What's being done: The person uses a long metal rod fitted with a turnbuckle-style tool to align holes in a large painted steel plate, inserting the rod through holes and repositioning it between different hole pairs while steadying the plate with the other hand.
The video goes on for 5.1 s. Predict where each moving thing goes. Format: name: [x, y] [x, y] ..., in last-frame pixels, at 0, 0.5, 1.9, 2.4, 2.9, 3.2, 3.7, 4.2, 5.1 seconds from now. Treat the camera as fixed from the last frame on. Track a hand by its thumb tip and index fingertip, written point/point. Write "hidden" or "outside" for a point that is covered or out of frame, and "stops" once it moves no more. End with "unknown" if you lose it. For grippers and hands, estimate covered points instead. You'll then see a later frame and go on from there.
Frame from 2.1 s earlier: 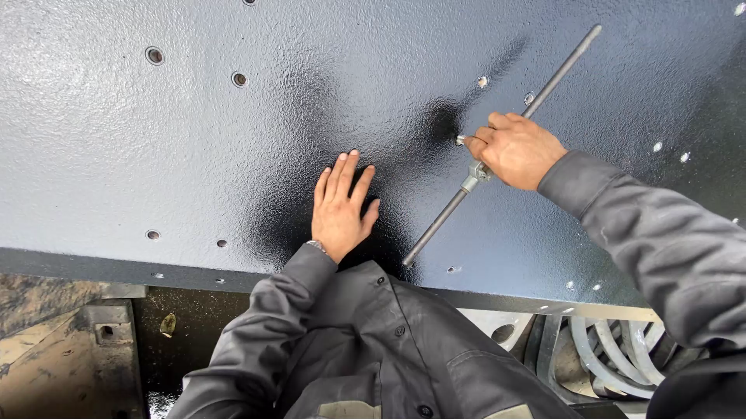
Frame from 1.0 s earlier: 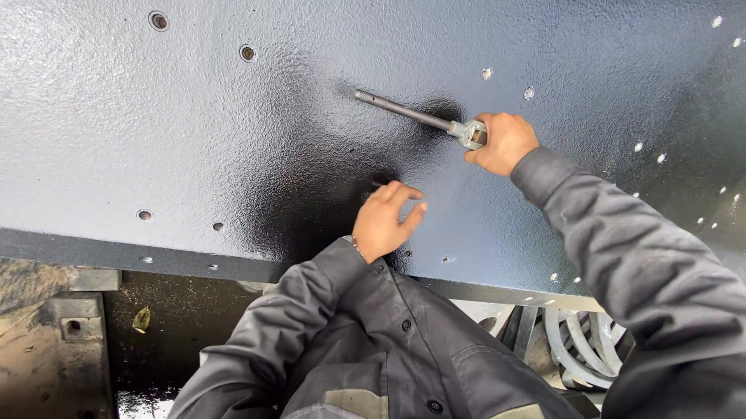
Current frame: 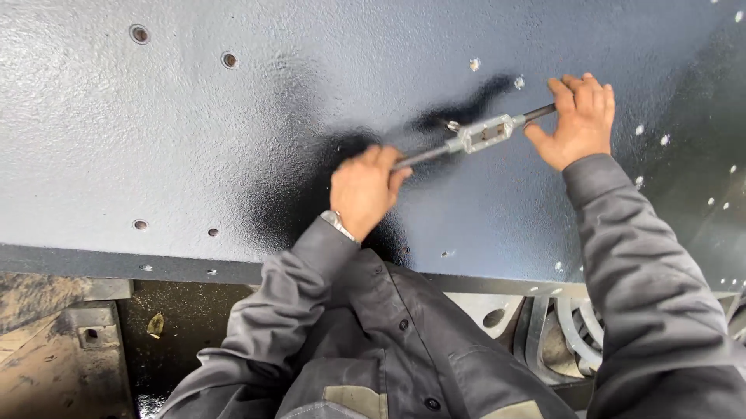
long metal tap wrench: [485, 134] hidden [504, 124] [485, 121] [492, 135] [496, 128] [494, 115] [493, 111] [478, 134]
left hand: [407, 171]/[393, 162] [322, 159]/[305, 132] [312, 166]/[299, 134] [306, 164]/[290, 134] [310, 167]/[297, 135] stops
right hand: [528, 134]/[548, 93] [410, 76]/[426, 44] outside [445, 185]/[406, 212] [405, 179]/[389, 195] [574, 94]/[586, 68] [510, 114]/[530, 103] [511, 97]/[521, 93] [497, 149]/[475, 122]

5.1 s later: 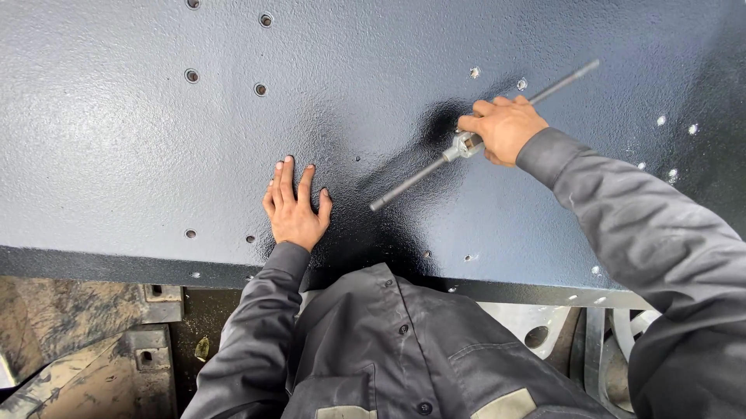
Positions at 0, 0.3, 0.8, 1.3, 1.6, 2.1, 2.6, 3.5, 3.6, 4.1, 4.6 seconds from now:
long metal tap wrench: [471, 142] [489, 156] [492, 224] [465, 248] [459, 238] [451, 224] [476, 204] [492, 197] [496, 206] [500, 216] [510, 201]
left hand: [323, 191]/[309, 167] [324, 193]/[309, 168] [325, 187]/[309, 163] [364, 233]/[359, 204] [363, 232]/[358, 204] [344, 242]/[342, 236] [457, 275]/[466, 279] [382, 254]/[378, 247] [383, 258]/[378, 252] [365, 267]/[360, 266] [350, 265]/[346, 264]
right hand: [492, 153]/[467, 132] [482, 163]/[478, 160] [497, 238]/[479, 205] [475, 258]/[452, 224] [476, 244]/[450, 219] [458, 235]/[453, 212] [464, 195]/[475, 191] [495, 195]/[485, 221] [535, 195]/[552, 193] [431, 204]/[439, 182] [443, 194]/[421, 198]

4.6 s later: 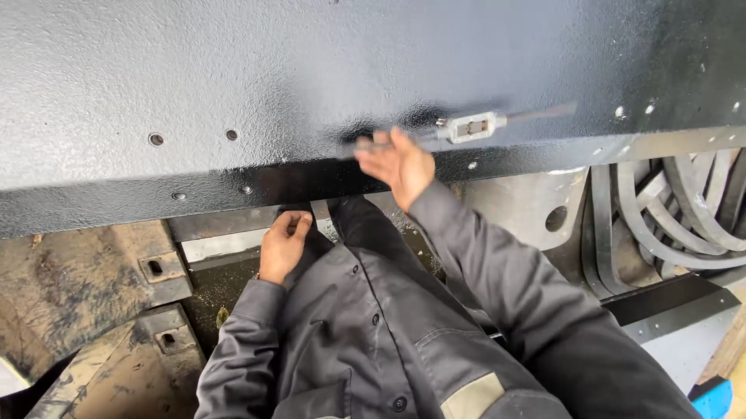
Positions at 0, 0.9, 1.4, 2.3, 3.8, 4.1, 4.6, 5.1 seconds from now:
long metal tap wrench: [472, 127] [439, 107] [462, 130] [454, 143] [425, 135] [419, 137] [448, 211] [440, 216]
left hand: [307, 218]/[304, 218] [310, 226]/[308, 228] [307, 228]/[305, 229] [304, 214]/[305, 216] [304, 200]/[304, 203] [400, 120]/[422, 91] [379, 195]/[381, 181] [334, 229]/[330, 227]
right hand: [398, 128]/[377, 136] [395, 32]/[380, 50] [429, 199]/[422, 225] [440, 54]/[427, 27] [429, 146]/[420, 126] [424, 159]/[425, 150] [436, 226]/[424, 206] [434, 228]/[440, 191]

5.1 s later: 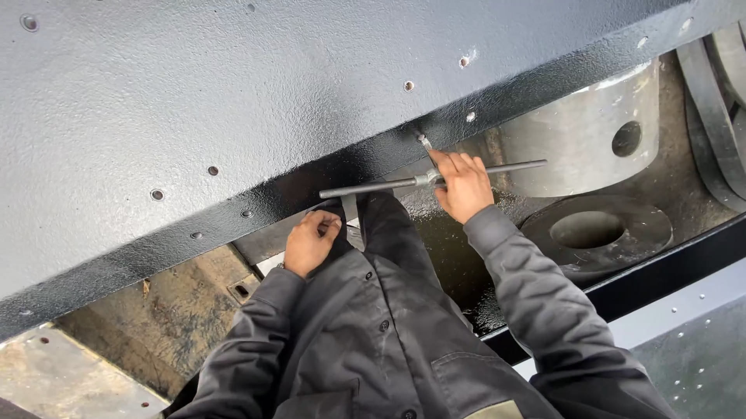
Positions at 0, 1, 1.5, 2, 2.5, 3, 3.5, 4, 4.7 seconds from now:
long metal tap wrench: [439, 177] [431, 172] [433, 223] [449, 242] [448, 256] [468, 199] [424, 156] [426, 162] [426, 150]
left hand: [337, 222]/[335, 220] [343, 224]/[338, 221] [408, 212]/[404, 197] [399, 235]/[391, 233] [394, 260]/[394, 250] [365, 220]/[352, 226] [362, 224]/[351, 226] [358, 225]/[348, 226] [400, 170]/[388, 165]
right hand: [438, 191]/[430, 150] [424, 187]/[420, 146] [431, 239]/[415, 207] [441, 264]/[417, 242] [439, 279]/[421, 257] [447, 213]/[444, 192] [416, 164]/[421, 128] [423, 172]/[423, 137] [430, 129]/[423, 137]

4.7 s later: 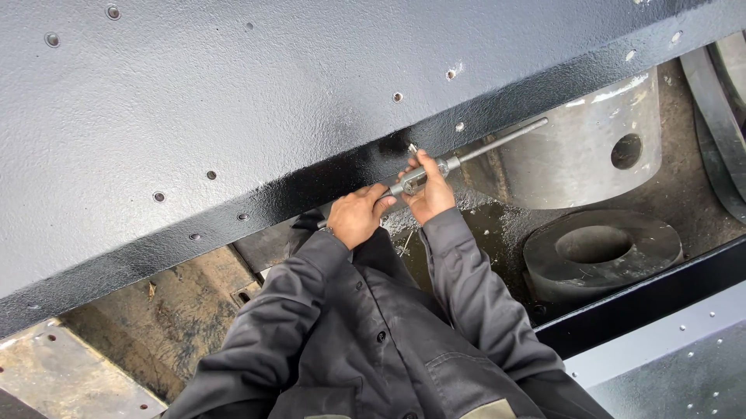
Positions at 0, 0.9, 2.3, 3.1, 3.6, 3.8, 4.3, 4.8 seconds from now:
long metal tap wrench: [421, 177] [435, 151] [432, 164] [433, 166] [429, 156] [430, 164] [428, 161] [431, 157]
left hand: [395, 199]/[385, 192] [381, 189]/[369, 181] [306, 235]/[303, 234] [308, 235]/[304, 235] [306, 247]/[302, 245] [312, 241]/[308, 241] [314, 238]/[311, 238] [318, 240]/[314, 239]
right hand: [425, 157]/[419, 162] [437, 131]/[426, 142] [395, 97]/[398, 84] [439, 97]/[455, 101] [438, 70]/[444, 55] [376, 134]/[362, 148] [368, 158]/[366, 119] [379, 178]/[385, 180]

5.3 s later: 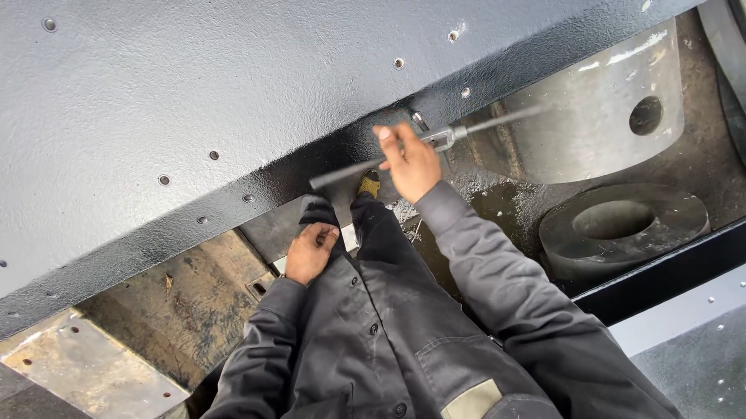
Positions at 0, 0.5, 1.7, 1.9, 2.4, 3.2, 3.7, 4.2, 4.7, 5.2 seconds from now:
long metal tap wrench: [436, 141] [430, 132] [408, 217] [389, 208] [392, 195] [403, 187] [388, 185] [396, 178] [399, 180] [417, 180]
left hand: [336, 231]/[332, 230] [332, 229]/[330, 228] [351, 226]/[355, 227] [348, 232]/[350, 231] [343, 232]/[343, 232] [365, 231]/[356, 220] [354, 191]/[347, 178] [328, 206]/[317, 201] [279, 182]/[257, 174] [284, 258]/[279, 260]
right hand: [386, 131]/[382, 134] [430, 116]/[428, 118] [411, 226]/[398, 182] [390, 216]/[383, 174] [396, 207]/[393, 167] [389, 177]/[383, 173] [382, 190]/[394, 166] [399, 199]/[414, 196] [313, 237]/[301, 205] [386, 219]/[365, 230]

